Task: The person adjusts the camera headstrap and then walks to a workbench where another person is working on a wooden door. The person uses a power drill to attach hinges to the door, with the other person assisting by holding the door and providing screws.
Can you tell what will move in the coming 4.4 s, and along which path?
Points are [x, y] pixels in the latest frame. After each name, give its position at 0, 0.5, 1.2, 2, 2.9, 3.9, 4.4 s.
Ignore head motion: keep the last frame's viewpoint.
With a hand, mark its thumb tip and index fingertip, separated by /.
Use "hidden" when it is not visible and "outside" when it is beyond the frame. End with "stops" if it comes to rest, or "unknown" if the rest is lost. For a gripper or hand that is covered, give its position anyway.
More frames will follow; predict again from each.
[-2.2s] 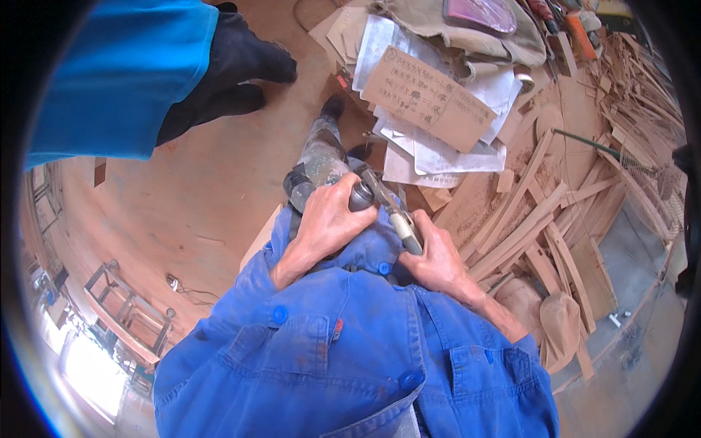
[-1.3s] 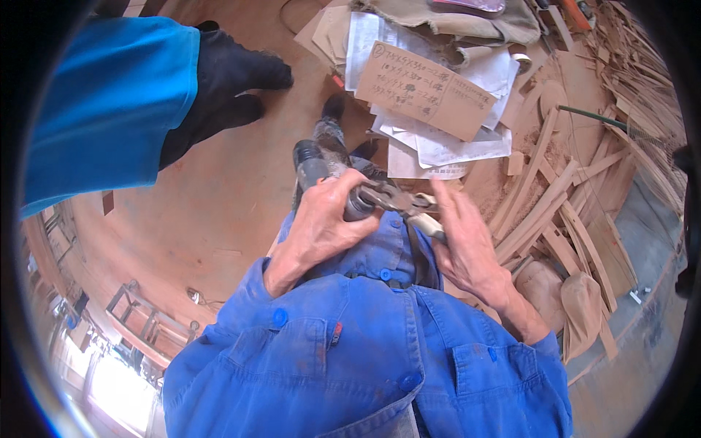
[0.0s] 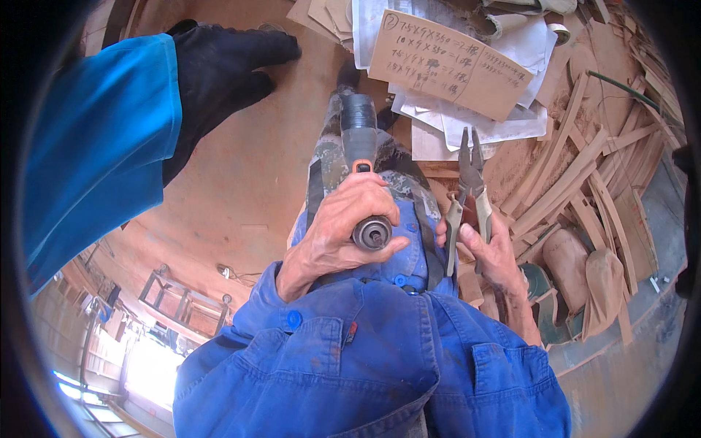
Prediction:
grey and orange cordless drill: [365, 186] [369, 178] [372, 179] [370, 187] [239, 292] [131, 298] [101, 282]
pliers with pale handles: [471, 195] [422, 157] [408, 152] [423, 156] [283, 198] [122, 251] [100, 260]
dark metal screwdriver bit: [375, 234] [377, 236] [382, 240] [367, 245] hidden hidden [103, 283]
left hand: [402, 241]/[392, 221] [409, 247]/[396, 218] [410, 249]/[398, 222] [403, 256]/[395, 229] [193, 272]/[208, 267] [124, 311]/[125, 304] [90, 294]/[93, 291]
right hand: [463, 225]/[449, 199] [413, 196]/[409, 171] [400, 192]/[395, 168] [409, 199]/[404, 170] [320, 243]/[285, 213] [145, 298]/[139, 289] [119, 277]/[113, 268]

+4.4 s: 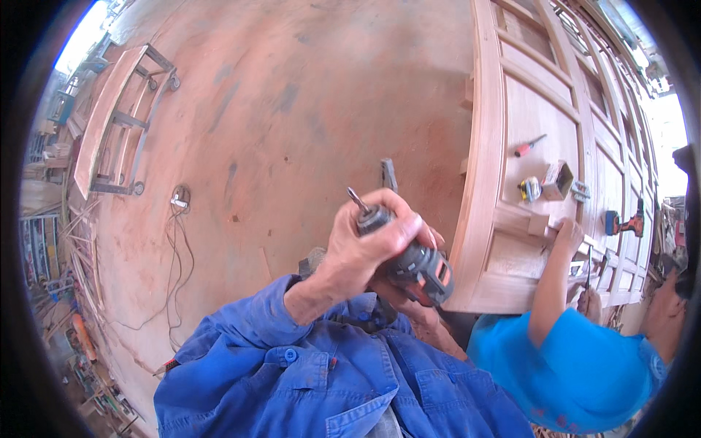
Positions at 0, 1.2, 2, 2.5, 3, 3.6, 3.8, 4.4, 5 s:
grey and orange cordless drill: [410, 263] [426, 42] [520, 84] [540, 62] [550, 47] [557, 59] [541, 66] [527, 40] [522, 40]
pliers with pale handles: [390, 186] [449, 42] [524, 57] [542, 80] [559, 71] [570, 80] [556, 85] [561, 79] [544, 87]
dark metal screwdriver bit: [357, 200] [424, 27] [522, 73] hidden hidden [567, 62] [560, 76] [552, 70] [546, 69]
left hand: [415, 219]/[409, 229] [452, 8]/[442, 17] [549, 11]/[551, 15] [562, 36]/[560, 53] [571, 39]/[567, 48] [579, 49]/[575, 68] [565, 60]/[558, 74] [546, 56]/[535, 64] [539, 55]/[530, 63]
right hand: [366, 266]/[375, 236] [395, 57]/[414, 50] [485, 63]/[500, 57] [492, 58]/[515, 79] [514, 36]/[527, 59] [541, 54]/[552, 83] [515, 60]/[543, 78] [541, 83]/[556, 84] [529, 96]/[540, 97]

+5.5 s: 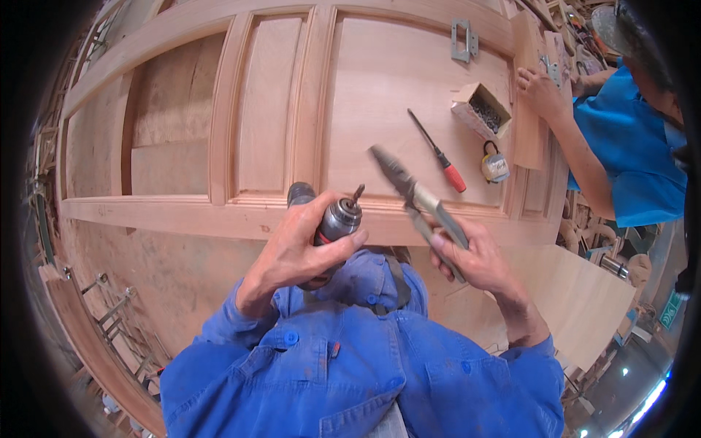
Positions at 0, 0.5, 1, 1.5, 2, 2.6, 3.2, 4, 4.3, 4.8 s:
grey and orange cordless drill: [326, 232] [339, 235] [364, 269] [367, 263] [350, 254] [327, 259] [326, 248] [326, 256] [325, 261] [326, 253]
pliers with pale handles: [418, 200] [398, 154] [401, 158] [401, 158] [401, 158] [429, 176] [386, 217] [430, 179] [419, 205] [389, 216]
dark metal screwdriver bit: [357, 195] [368, 199] [394, 231] [389, 230] [370, 217] [336, 197] [347, 188] [349, 200] [345, 196] [355, 198]
left hand: [363, 237]/[351, 221] [379, 239]/[363, 213] [394, 273]/[390, 238] [397, 271]/[391, 244] [381, 255]/[369, 233] [354, 234]/[343, 231] [359, 227]/[344, 229] [363, 244]/[353, 225] [359, 235]/[351, 228] [361, 236]/[349, 223]
right hand: [435, 247]/[422, 237] [406, 182]/[424, 153] [389, 239]/[381, 230] [393, 225]/[385, 220] [392, 190]/[407, 155] [423, 215]/[404, 201] [419, 235]/[410, 210] [435, 217]/[428, 207] [434, 228]/[423, 200] [424, 235]/[402, 195]

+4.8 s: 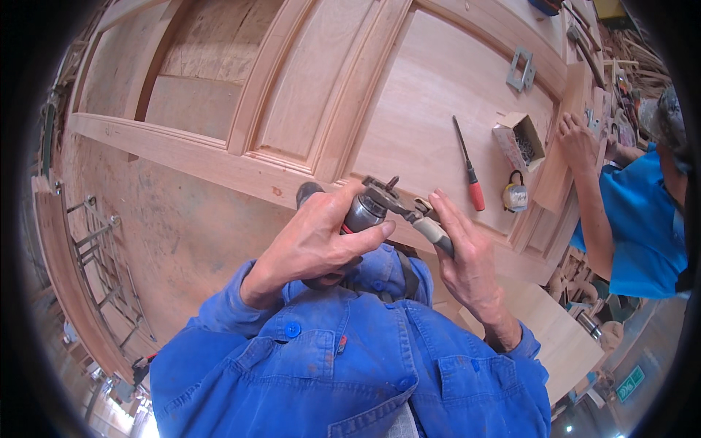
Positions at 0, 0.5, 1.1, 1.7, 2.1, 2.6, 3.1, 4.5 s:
grey and orange cordless drill: [344, 232] [322, 215] [318, 210] [327, 224] [329, 226] [332, 226] [323, 212] [346, 234]
pliers with pale handles: [414, 214] [398, 246] [393, 242] [400, 246] [404, 247] [406, 248] [388, 223] [397, 192]
dark metal screwdriver bit: [390, 185] [364, 243] [373, 235] [387, 231] [388, 229] [393, 225] [385, 194] [369, 162]
left hand: [386, 225]/[375, 209] [363, 261]/[358, 231] [365, 251]/[363, 221] [378, 254]/[369, 233] [379, 253]/[375, 232] [377, 253]/[371, 230] [380, 223]/[362, 202] [368, 198]/[375, 180]
right hand: [440, 241]/[433, 196] [442, 249]/[431, 209] [426, 259]/[419, 212] [420, 276]/[421, 236] [429, 282]/[430, 236] [422, 280]/[427, 241] [384, 256]/[394, 224] [405, 229]/[388, 184]

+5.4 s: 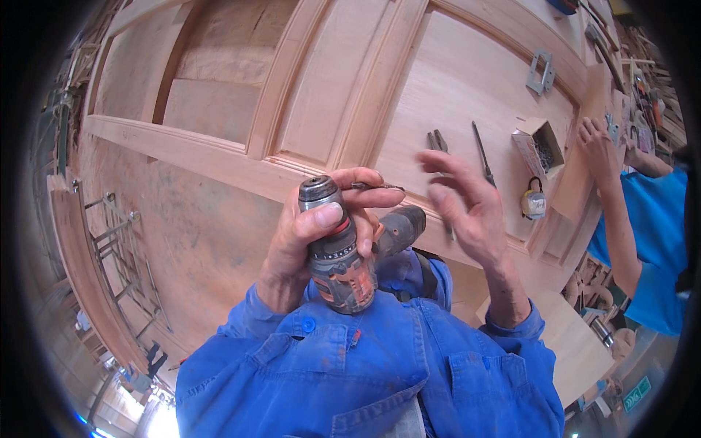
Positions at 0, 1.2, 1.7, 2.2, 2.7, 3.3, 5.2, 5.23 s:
grey and orange cordless drill: [340, 250] [342, 244] [349, 252] [350, 250] [353, 247] [369, 260] [377, 287] [378, 288]
dark metal screwdriver bit: [377, 187] [413, 225] [408, 227] [408, 222] [408, 221] [456, 207] [414, 245] [418, 242]
left hand: [332, 215]/[373, 178] [337, 201]/[367, 183] [364, 213]/[389, 200] [362, 212]/[387, 198] [367, 203]/[390, 193] [404, 252]/[416, 217] [407, 282]/[407, 245] [408, 284]/[407, 247]
right hand: [431, 191]/[425, 156] [425, 226]/[399, 210] [419, 225]/[395, 210] [422, 223]/[396, 209] [425, 220]/[398, 202] [459, 212]/[465, 153] [418, 243]/[411, 225] [419, 244]/[412, 226]

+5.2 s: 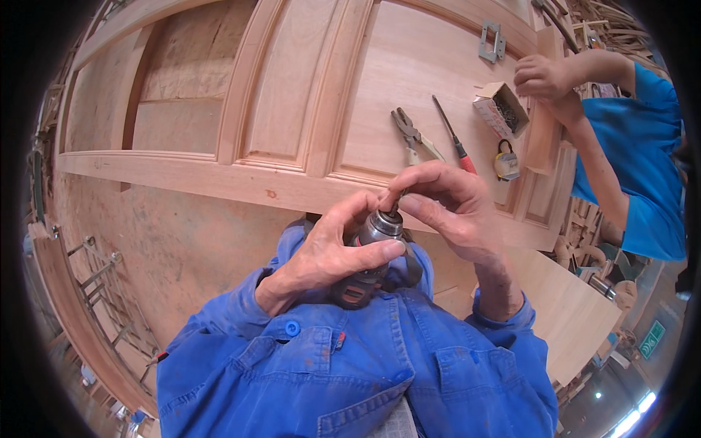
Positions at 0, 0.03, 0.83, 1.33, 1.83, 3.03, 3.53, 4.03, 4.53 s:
grey and orange cordless drill: [367, 261] [368, 261] [376, 266] [376, 266] [376, 261] [381, 261] [383, 263] [386, 266] [387, 269]
dark metal screwdriver bit: [395, 205] [399, 201] [413, 226] [409, 227] hidden hidden [429, 247] [436, 250] [428, 253]
left hand: [396, 246]/[388, 214] [398, 248]/[389, 215] [414, 264]/[401, 232] [408, 265]/[401, 235] [410, 264]/[404, 234] [413, 275]/[404, 244] [417, 285]/[406, 252] [419, 289]/[409, 253] [420, 291]/[411, 256]
right hand: [398, 202]/[388, 185] [400, 202]/[389, 186] [416, 222]/[425, 213] [412, 222]/[428, 225] [418, 231]/[434, 224] [428, 247]/[434, 230] [434, 254]/[440, 237] [432, 261]/[443, 247] [436, 255]/[437, 236]

